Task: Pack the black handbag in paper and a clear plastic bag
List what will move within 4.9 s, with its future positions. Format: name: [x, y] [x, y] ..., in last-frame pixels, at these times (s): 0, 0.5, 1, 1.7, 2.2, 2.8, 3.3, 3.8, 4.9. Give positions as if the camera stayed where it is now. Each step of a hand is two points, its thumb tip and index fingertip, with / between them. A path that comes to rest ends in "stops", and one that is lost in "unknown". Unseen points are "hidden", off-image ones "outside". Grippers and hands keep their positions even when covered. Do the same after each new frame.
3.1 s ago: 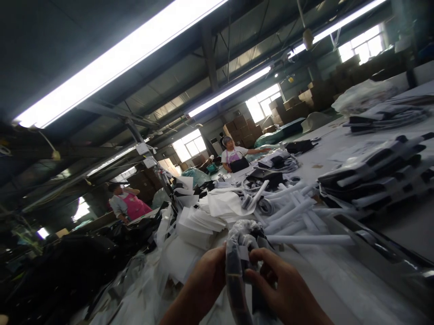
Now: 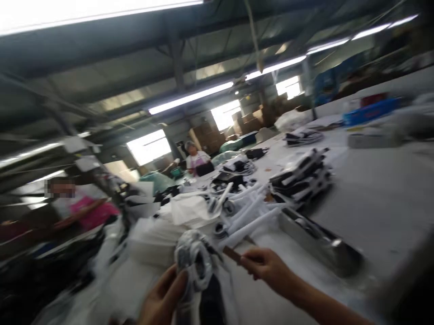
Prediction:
black handbag with wrapped handle: [203, 296] [198, 313] [193, 318] [191, 318] [187, 317] [190, 317] [189, 323] outside [193, 302]
left hand: [183, 270]/[186, 265] [190, 271]/[194, 258] [189, 275]/[191, 256] [185, 286]/[169, 260] [186, 287]/[181, 278] [188, 296]/[183, 293] [181, 294]/[186, 289] [181, 296]/[186, 283] [194, 306]/[179, 279]
right hand: [234, 261]/[237, 272] [193, 278]/[198, 287] [190, 272]/[193, 285] [183, 277]/[190, 291] [189, 298]/[184, 288] [182, 291]/[183, 291] [184, 293]/[186, 295] [182, 300]/[183, 294] [180, 301]/[184, 282]

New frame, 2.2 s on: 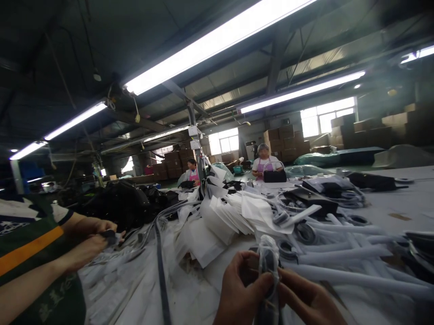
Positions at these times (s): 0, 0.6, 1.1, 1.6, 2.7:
black handbag with wrapped handle: [269, 298] [272, 300] [271, 305] [271, 313] [273, 292]
left hand: [275, 274]/[263, 263] [272, 283]/[265, 276] [269, 275]/[268, 275] [267, 277]/[269, 271] [274, 295]/[260, 263]
right hand: [274, 285]/[263, 272] [271, 274]/[265, 274] [271, 277]/[266, 280] [269, 280]/[264, 277] [264, 280]/[262, 268]

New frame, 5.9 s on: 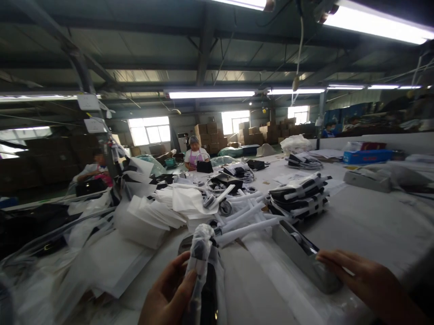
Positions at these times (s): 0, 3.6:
black handbag with wrapped handle: [205, 287] [199, 307]
left hand: [198, 263]/[193, 253] [171, 288]/[185, 278]
right hand: [326, 264]/[317, 258] [224, 262]/[224, 246]

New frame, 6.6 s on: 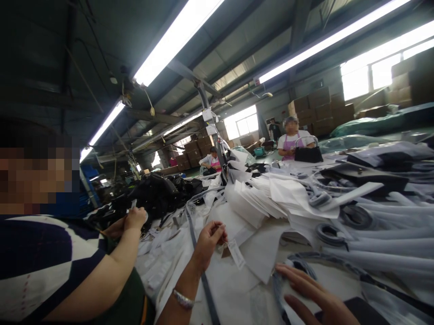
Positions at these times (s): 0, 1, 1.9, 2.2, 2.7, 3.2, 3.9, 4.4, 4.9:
black handbag with wrapped handle: [332, 302] outside [369, 324] [351, 311] [348, 309] [336, 304] [346, 309] [341, 307] [348, 310]
coiled strap in white wrap: [300, 267] [302, 278] [294, 271] [294, 265] [288, 271] stops
white hang tag with string: [235, 253] [293, 272] hidden hidden hidden [270, 292] [259, 296] [265, 295] [275, 304]
left hand: [226, 225]/[224, 228] [287, 259]/[288, 268] [281, 297]/[287, 303] [286, 293]/[289, 284] [261, 293]/[263, 290] [262, 292]/[259, 279] [256, 288]/[256, 283] [265, 297]/[261, 282] [277, 316]/[264, 271]
right hand: [282, 290]/[271, 262] [318, 297]/[313, 307] [293, 290]/[306, 305] [281, 291]/[293, 309] [297, 311]/[287, 302] [276, 282]/[284, 286] [296, 320]/[292, 319] [278, 292]/[277, 284] [283, 313]/[261, 266]

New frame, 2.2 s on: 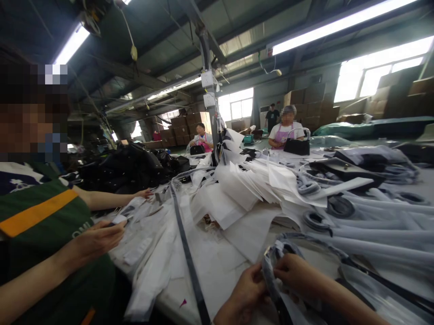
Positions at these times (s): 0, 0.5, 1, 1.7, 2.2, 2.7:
black handbag with wrapped handle: [339, 293] [335, 291] [326, 287] [329, 288] [330, 289] [334, 291]
white hang tag with string: hidden hidden [261, 273] [250, 277] [256, 277] [264, 284]
left hand: [279, 277]/[278, 266] [252, 275]/[252, 271] [255, 275]/[248, 260] [248, 272]/[245, 263] [258, 281]/[250, 263] [267, 296]/[257, 254]
right hand: [270, 272]/[280, 289] [284, 290]/[274, 281] [269, 265]/[273, 268] [280, 297]/[276, 295] [269, 274]/[266, 265] [270, 291]/[251, 248]

